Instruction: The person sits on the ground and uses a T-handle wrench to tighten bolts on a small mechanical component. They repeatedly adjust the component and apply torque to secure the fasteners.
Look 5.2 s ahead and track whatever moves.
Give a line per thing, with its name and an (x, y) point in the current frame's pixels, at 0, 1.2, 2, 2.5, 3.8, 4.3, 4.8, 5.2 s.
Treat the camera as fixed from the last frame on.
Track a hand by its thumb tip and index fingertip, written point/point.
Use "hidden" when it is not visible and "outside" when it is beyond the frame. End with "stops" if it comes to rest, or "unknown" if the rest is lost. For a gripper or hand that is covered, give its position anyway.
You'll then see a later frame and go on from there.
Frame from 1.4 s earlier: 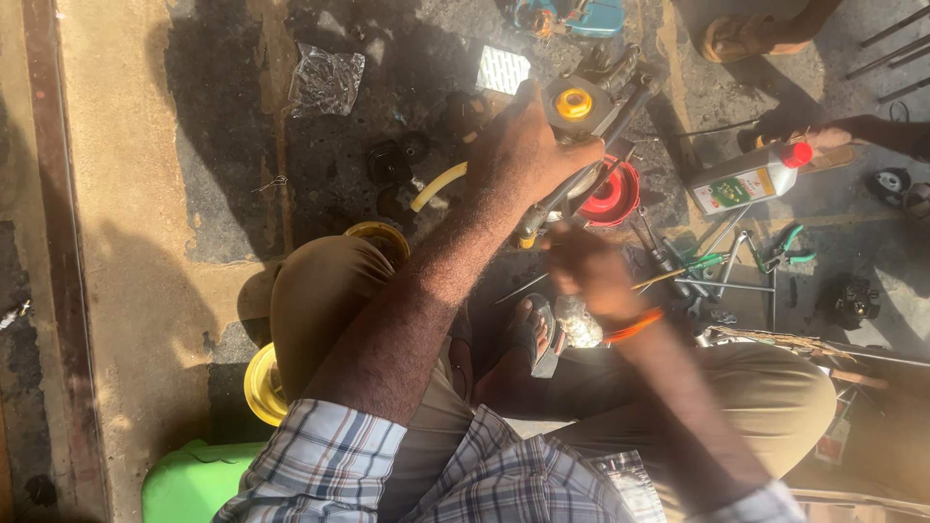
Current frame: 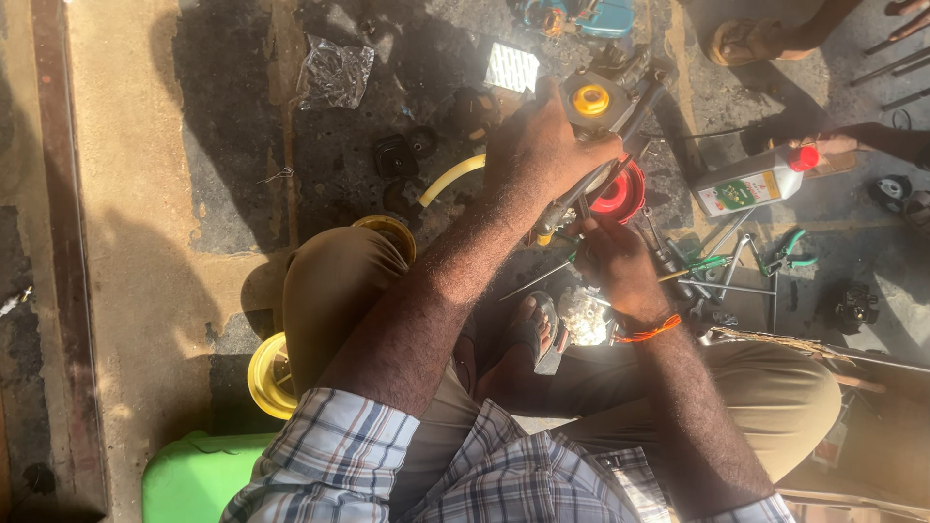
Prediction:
metal T-handle wrench: (583, 215) hidden (565, 220) hidden hidden hidden (581, 194) hidden
right hand: (583, 231)/(567, 233) (490, 223)/(476, 224) (568, 222)/(556, 226) (504, 229)/(487, 219) (559, 221)/(555, 219) (542, 226)/(523, 224) (593, 194)/(564, 216) (579, 189)/(569, 203)

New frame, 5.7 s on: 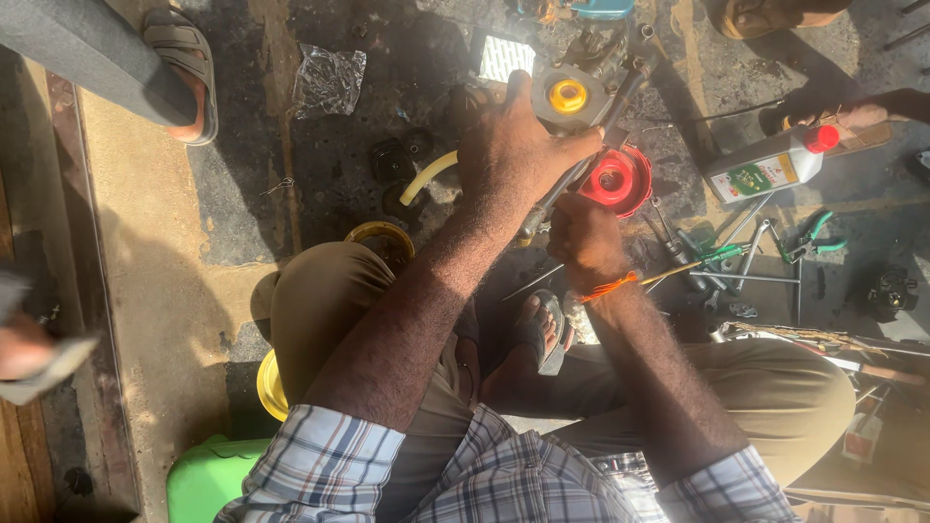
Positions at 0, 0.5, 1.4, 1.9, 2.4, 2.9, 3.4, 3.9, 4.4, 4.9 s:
metal T-handle wrench: hidden hidden (585, 199) (561, 219) (560, 221) (558, 221) (554, 226) hidden hidden hidden
left hand: (596, 141)/(535, 90) (612, 140)/(544, 72) (604, 138)/(541, 87) (603, 135)/(540, 91) (602, 135)/(544, 91) (601, 136)/(540, 84) (604, 138)/(547, 91) (611, 137)/(544, 87) (611, 144)/(551, 89) (610, 137)/(558, 92)
right hand: (564, 206)/(565, 224) (534, 219)/(535, 202) (588, 181)/(574, 196) (580, 182)/(565, 193) (579, 184)/(567, 196) (577, 184)/(570, 196) (575, 185)/(564, 197) (585, 284)/(573, 275) (548, 232)/(539, 226) (520, 198)/(519, 187)

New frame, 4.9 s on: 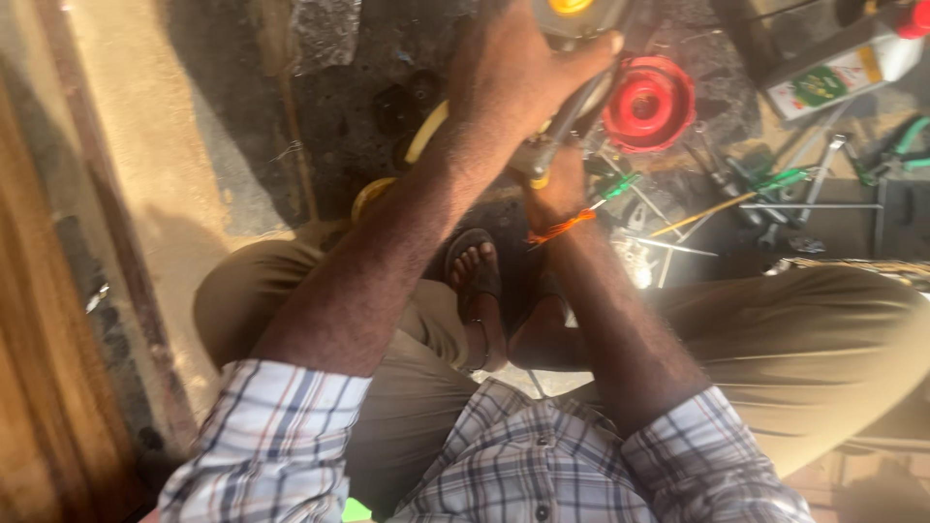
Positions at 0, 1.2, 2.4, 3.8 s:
metal T-handle wrench: hidden (723, 17) hidden (597, 101)
left hand: (609, 48)/outside (613, 48)/outside (616, 59)/outside (601, 57)/(521, 1)
right hand: (516, 137)/(518, 125) (716, 84)/(699, 90) (707, 128)/(701, 111) (570, 114)/(589, 89)

